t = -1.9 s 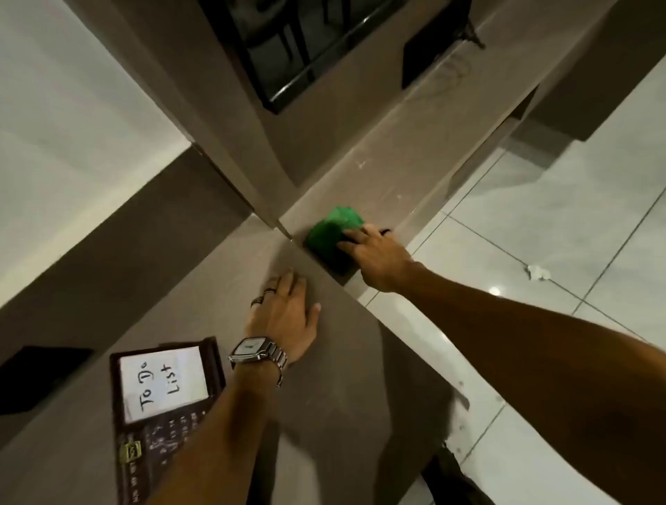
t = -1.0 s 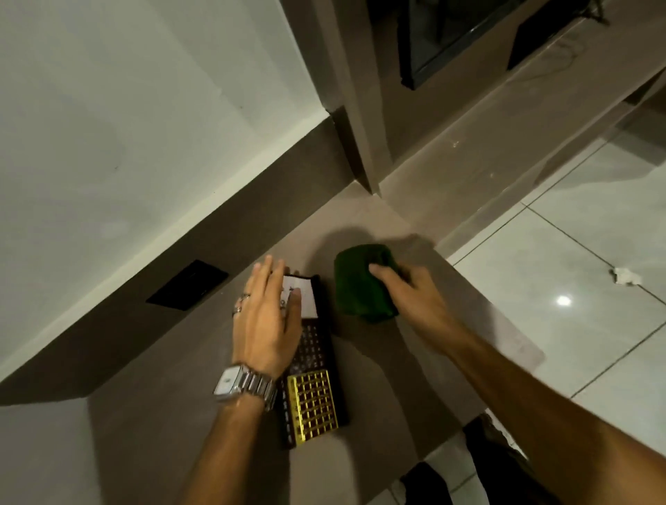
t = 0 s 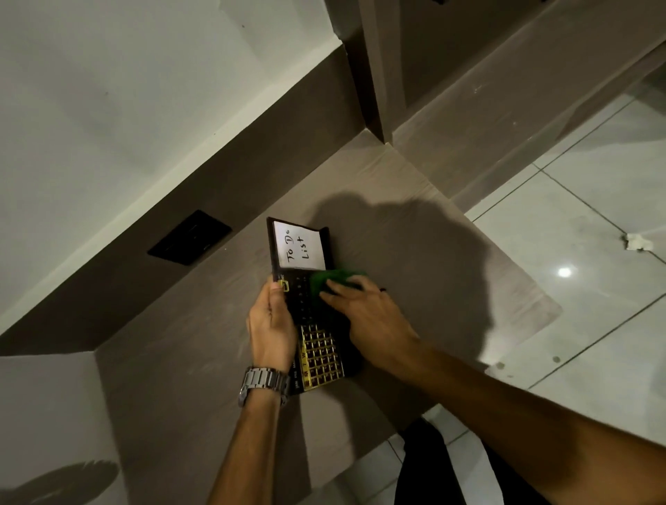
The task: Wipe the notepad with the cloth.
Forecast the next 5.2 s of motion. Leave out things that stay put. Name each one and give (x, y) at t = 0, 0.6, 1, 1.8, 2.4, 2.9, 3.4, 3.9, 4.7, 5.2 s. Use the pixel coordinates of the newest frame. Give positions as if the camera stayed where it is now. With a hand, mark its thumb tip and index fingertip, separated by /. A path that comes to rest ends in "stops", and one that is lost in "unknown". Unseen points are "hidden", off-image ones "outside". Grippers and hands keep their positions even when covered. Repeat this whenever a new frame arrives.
green cloth: (331, 292) (310, 299) (311, 308) (336, 284) (350, 317) (345, 285) (336, 297) (350, 320) (347, 340) (343, 309)
right hand: (351, 311)/(317, 282) (336, 314)/(299, 294) (330, 317)/(304, 301) (327, 273)/(330, 256) (344, 310)/(344, 292) (343, 273)/(354, 251) (361, 305)/(331, 287) (363, 312)/(338, 311) (363, 329)/(337, 330) (360, 294)/(334, 298)

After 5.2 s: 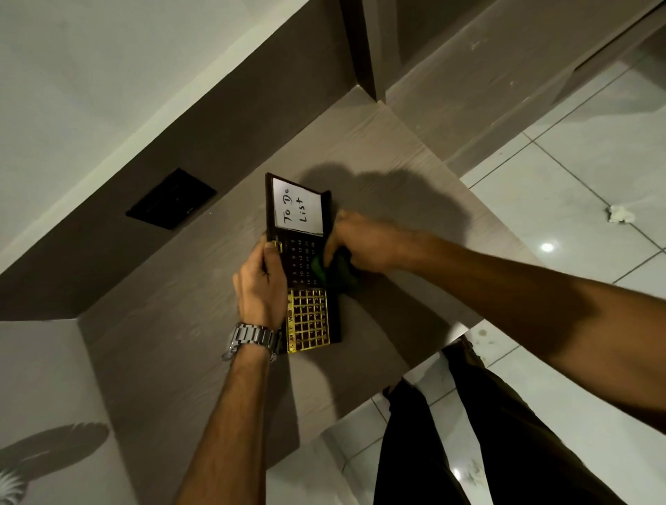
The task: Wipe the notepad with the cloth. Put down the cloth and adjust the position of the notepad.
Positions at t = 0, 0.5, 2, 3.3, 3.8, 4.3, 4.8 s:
green cloth: (333, 271) (342, 265) (292, 251) (319, 245) (397, 136) (423, 106) (430, 109)
desk calendar with to-do list notepad: (302, 263) (304, 261) (315, 259) (314, 253) (334, 188) stops
left hand: (269, 244)/(285, 255) (271, 244)/(286, 251) (249, 239)/(295, 256) (270, 234)/(286, 268) (311, 177)/(265, 148) (422, 171)/(364, 143) (435, 157)/(381, 138)
right hand: (349, 256)/(323, 260) (354, 263)/(330, 254) (310, 251)/(285, 230) (330, 237)/(324, 222) (409, 140)/(403, 125) (420, 134)/(423, 112) (427, 127)/(426, 125)

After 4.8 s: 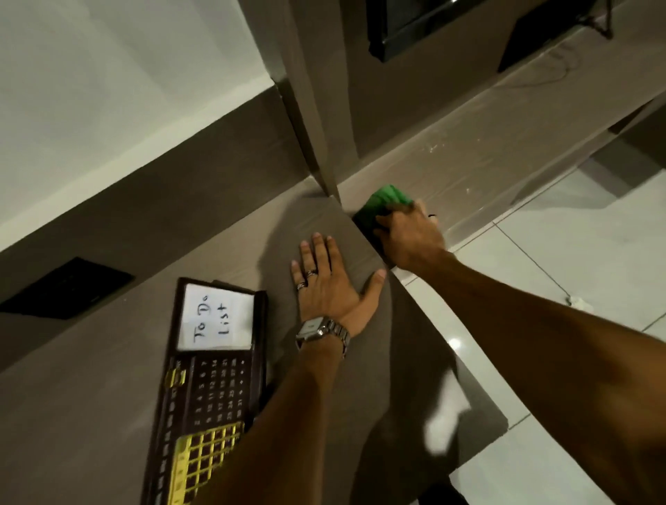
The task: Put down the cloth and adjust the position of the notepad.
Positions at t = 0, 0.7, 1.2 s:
green cloth: (380, 210) (376, 233) (376, 233)
desk calendar with to-do list notepad: (208, 390) (214, 391) (163, 410)
left hand: (381, 269)/(326, 237) (178, 483)/(143, 426) outside
right hand: (377, 228)/(378, 223) (167, 300)/(162, 276) (198, 301)/(183, 313)

